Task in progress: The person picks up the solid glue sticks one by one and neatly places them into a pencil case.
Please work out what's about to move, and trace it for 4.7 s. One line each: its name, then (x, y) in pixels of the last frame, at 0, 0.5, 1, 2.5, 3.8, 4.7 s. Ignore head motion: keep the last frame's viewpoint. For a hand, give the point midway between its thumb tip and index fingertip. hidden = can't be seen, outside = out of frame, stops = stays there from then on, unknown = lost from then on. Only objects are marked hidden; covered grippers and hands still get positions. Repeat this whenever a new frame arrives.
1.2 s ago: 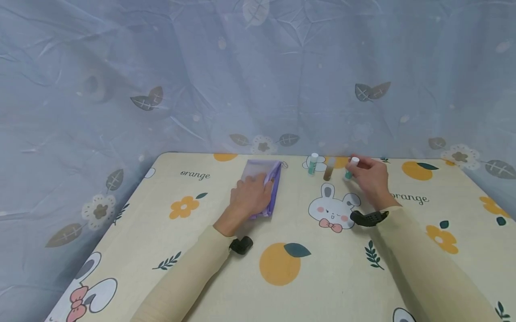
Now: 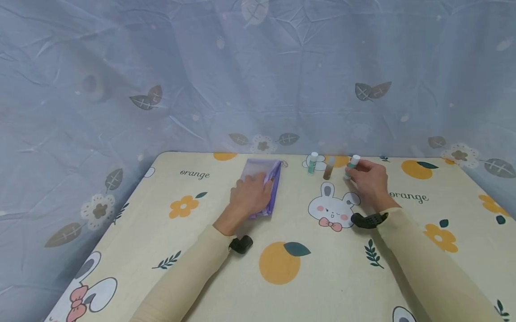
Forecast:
green glue stick with white cap: (352, 165) (356, 160) (358, 151) (355, 138) (333, 139) (308, 146)
right hand: (349, 164) (352, 159) (353, 150) (349, 137) (327, 138) (303, 145)

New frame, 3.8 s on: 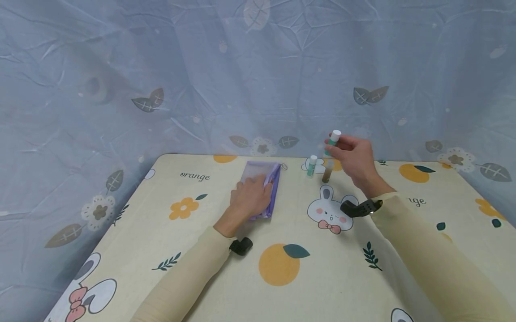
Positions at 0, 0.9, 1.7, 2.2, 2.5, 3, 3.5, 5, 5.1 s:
green glue stick with white cap: (332, 142) (308, 148) (294, 152) (290, 158) (287, 164) (282, 175) (279, 180) (270, 186) (270, 186)
right hand: (326, 141) (303, 148) (289, 152) (286, 157) (284, 163) (279, 172) (276, 178) (272, 182) (272, 182)

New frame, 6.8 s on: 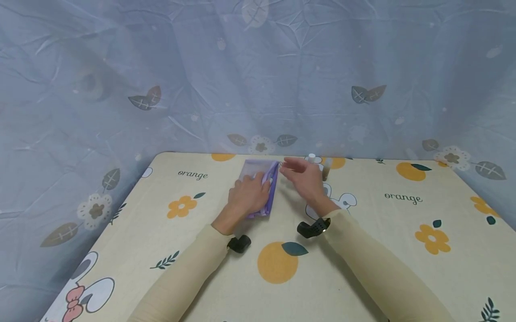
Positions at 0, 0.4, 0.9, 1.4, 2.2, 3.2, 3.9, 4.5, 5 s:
right hand: (281, 163) (281, 159) (283, 155) (285, 151) (291, 146) (320, 140) (333, 137) (332, 143) (328, 153)

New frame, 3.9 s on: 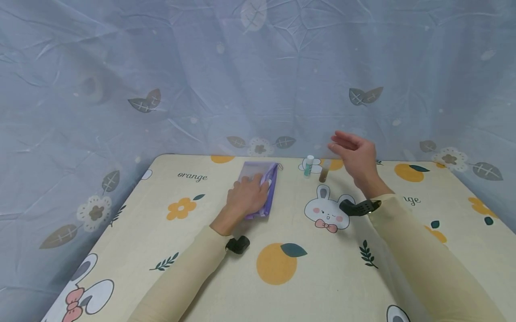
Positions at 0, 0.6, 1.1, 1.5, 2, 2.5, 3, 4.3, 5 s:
brown glue stick with translucent cap: (324, 171) (324, 171) (324, 171) (324, 171) (324, 172) (324, 171) (326, 166) (331, 151) (328, 147)
right hand: (331, 138) (331, 144) (326, 154) (323, 161) (322, 167) (323, 166) (325, 162) (328, 144) (326, 140)

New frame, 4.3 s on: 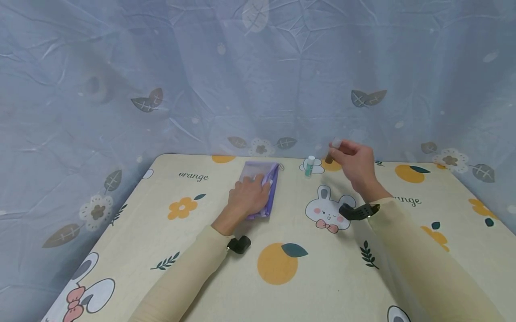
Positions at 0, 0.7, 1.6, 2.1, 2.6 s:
brown glue stick with translucent cap: (332, 152) (330, 149) (319, 149) (306, 154) (295, 159)
right hand: (329, 145) (327, 141) (315, 144) (302, 149) (290, 154)

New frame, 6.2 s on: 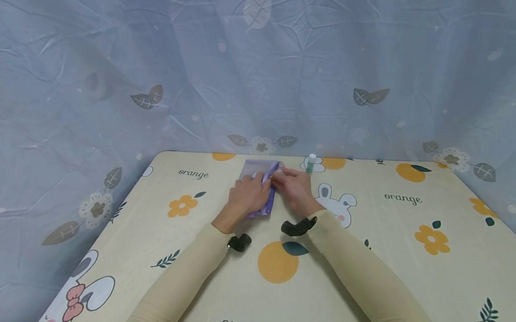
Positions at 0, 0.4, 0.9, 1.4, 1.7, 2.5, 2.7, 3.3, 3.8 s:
right hand: (275, 171) (273, 171) (273, 171) (273, 170) (274, 169) (280, 166) (281, 167) (285, 158) (290, 149)

